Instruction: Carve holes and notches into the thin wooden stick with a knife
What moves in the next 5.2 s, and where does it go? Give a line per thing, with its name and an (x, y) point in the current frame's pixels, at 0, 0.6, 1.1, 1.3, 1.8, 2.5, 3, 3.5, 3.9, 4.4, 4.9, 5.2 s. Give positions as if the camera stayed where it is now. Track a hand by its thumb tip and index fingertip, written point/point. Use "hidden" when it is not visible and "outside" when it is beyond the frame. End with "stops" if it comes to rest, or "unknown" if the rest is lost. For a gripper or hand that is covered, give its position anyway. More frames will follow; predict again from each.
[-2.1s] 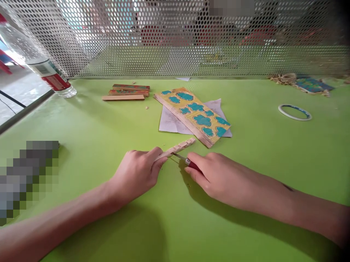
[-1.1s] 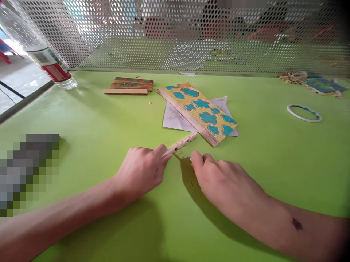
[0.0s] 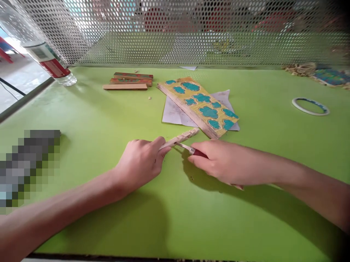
thin carved wooden stick: (171, 143) (161, 148) (169, 143) (164, 136) (156, 156) (159, 144) (163, 146) stops
red-handled carving knife: (199, 154) (206, 143) (206, 142) (210, 137) (196, 144) (204, 142) (195, 159) (190, 159) (184, 158) (189, 157) (184, 157) (182, 153)
left hand: (166, 148)/(160, 155) (169, 145)/(166, 152) (165, 145)/(170, 138) (164, 135)/(154, 119) (164, 141)/(158, 142) (158, 145)/(151, 160) (162, 147)/(164, 151) (163, 150)/(162, 153) stops
right hand: (191, 157)/(204, 167) (191, 147)/(198, 150) (197, 145)/(205, 150) (192, 145)/(197, 152) (179, 150)/(182, 152) (191, 143)/(188, 134) (194, 162)/(184, 155) (199, 166)/(193, 167) (207, 167)/(186, 151) (194, 160)/(195, 170) (204, 162)/(191, 166) (206, 162)/(193, 168)

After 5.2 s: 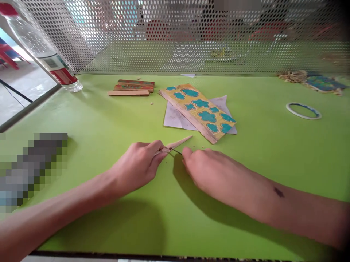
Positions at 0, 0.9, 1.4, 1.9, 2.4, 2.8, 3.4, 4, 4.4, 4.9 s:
thin carved wooden stick: (166, 149) (168, 151) (167, 151) (166, 149) (167, 149) (162, 139) (162, 136) stops
red-handled carving knife: (183, 155) (187, 157) (184, 155) (184, 155) (183, 154) (195, 150) (187, 148) (183, 146) (182, 150) (186, 152)
left hand: (165, 153)/(165, 154) (164, 153)/(164, 156) (164, 153)/(164, 156) (165, 153)/(163, 154) (164, 154)/(164, 155) (161, 142)/(159, 144) (163, 143)/(158, 150) (167, 143)/(155, 152) (163, 146)/(154, 152) (163, 145)/(153, 151)
right hand: (207, 164)/(194, 170) (189, 162)/(193, 169) (194, 160)/(192, 164) (204, 162)/(194, 166) (199, 162)/(194, 170) (187, 151)/(200, 160) (184, 149)/(190, 157) (182, 150)/(185, 158) (179, 152)/(185, 163) (173, 151)/(189, 167)

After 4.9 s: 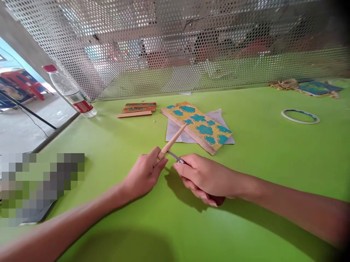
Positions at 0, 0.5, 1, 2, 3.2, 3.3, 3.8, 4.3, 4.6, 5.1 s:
thin carved wooden stick: (164, 151) (164, 151) (163, 149) (165, 151) (164, 152) (164, 153) (167, 161) (168, 164) stops
red-handled carving knife: (186, 165) (183, 160) (192, 175) (183, 163) (196, 162) (196, 163) (195, 169) (191, 173) (198, 168) (199, 169)
left hand: (166, 159)/(157, 165) (167, 158)/(157, 167) (167, 157)/(157, 166) (170, 158)/(159, 168) (167, 154)/(160, 162) (166, 155)/(161, 164) (171, 162)/(170, 168) (171, 166)/(171, 173) stops
right hand: (175, 165)/(190, 179) (182, 165)/(188, 172) (174, 160)/(183, 172) (183, 166)/(189, 176) (199, 165)/(199, 164) (199, 167)/(199, 165) (196, 171)/(198, 175) (194, 174)/(197, 181) (189, 169)/(201, 179) (191, 171)/(201, 178)

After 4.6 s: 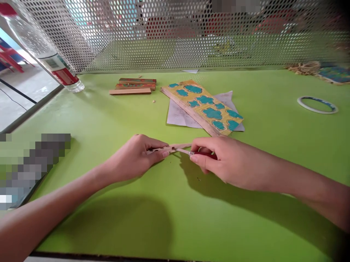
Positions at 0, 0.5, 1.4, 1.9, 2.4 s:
thin carved wooden stick: (170, 148) (170, 149) (180, 163) stops
red-handled carving knife: (203, 154) (204, 156) (211, 150) (224, 206) (226, 140)
left hand: (171, 153)/(172, 157) (170, 154)/(173, 157) (175, 162)/(180, 167) (174, 160)/(180, 166) (176, 159)/(177, 172)
right hand: (193, 156)/(205, 167) (195, 157)/(206, 166) (191, 162)/(196, 153) (208, 202)/(202, 212) (217, 158)/(218, 137)

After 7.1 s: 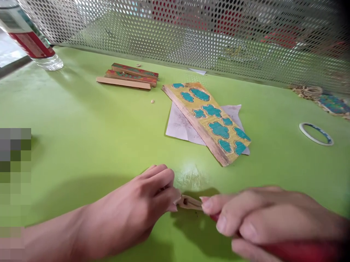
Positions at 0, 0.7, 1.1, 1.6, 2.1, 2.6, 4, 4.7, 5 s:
red-handled carving knife: (241, 234) (255, 201) (266, 234) (220, 222) (226, 182) (235, 243) (258, 218) (270, 247) (250, 248)
left hand: (158, 198)/(169, 218) (166, 196)/(172, 215) (164, 197)/(168, 217) (162, 198)/(172, 216) (170, 197)/(175, 214) (164, 197)/(174, 217) (171, 198)/(172, 217) (163, 198)/(169, 216) (168, 196)/(171, 216)
right hand: (231, 250)/(242, 240) (232, 208)/(244, 194) unknown

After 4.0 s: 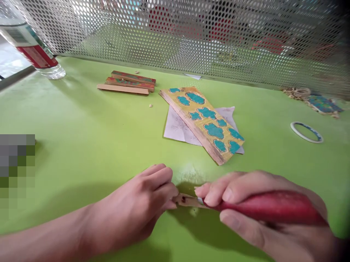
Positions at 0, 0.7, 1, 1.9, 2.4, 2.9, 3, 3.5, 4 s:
red-handled carving knife: (246, 207) (256, 231) (241, 235) (210, 244) (222, 172) (227, 177) (229, 178) (266, 238) (205, 230)
left hand: (170, 196)/(171, 215) (162, 196)/(169, 214) (167, 195)/(171, 214) (163, 198)/(166, 219) (163, 196)/(170, 214) (163, 198)/(168, 218) (163, 197)/(170, 216) (160, 198)/(173, 213) (171, 189)/(175, 191)
right hand: (221, 220)/(228, 207) (216, 239)/(220, 236) (211, 245)/(216, 251) outside (218, 183)/(219, 172) unknown

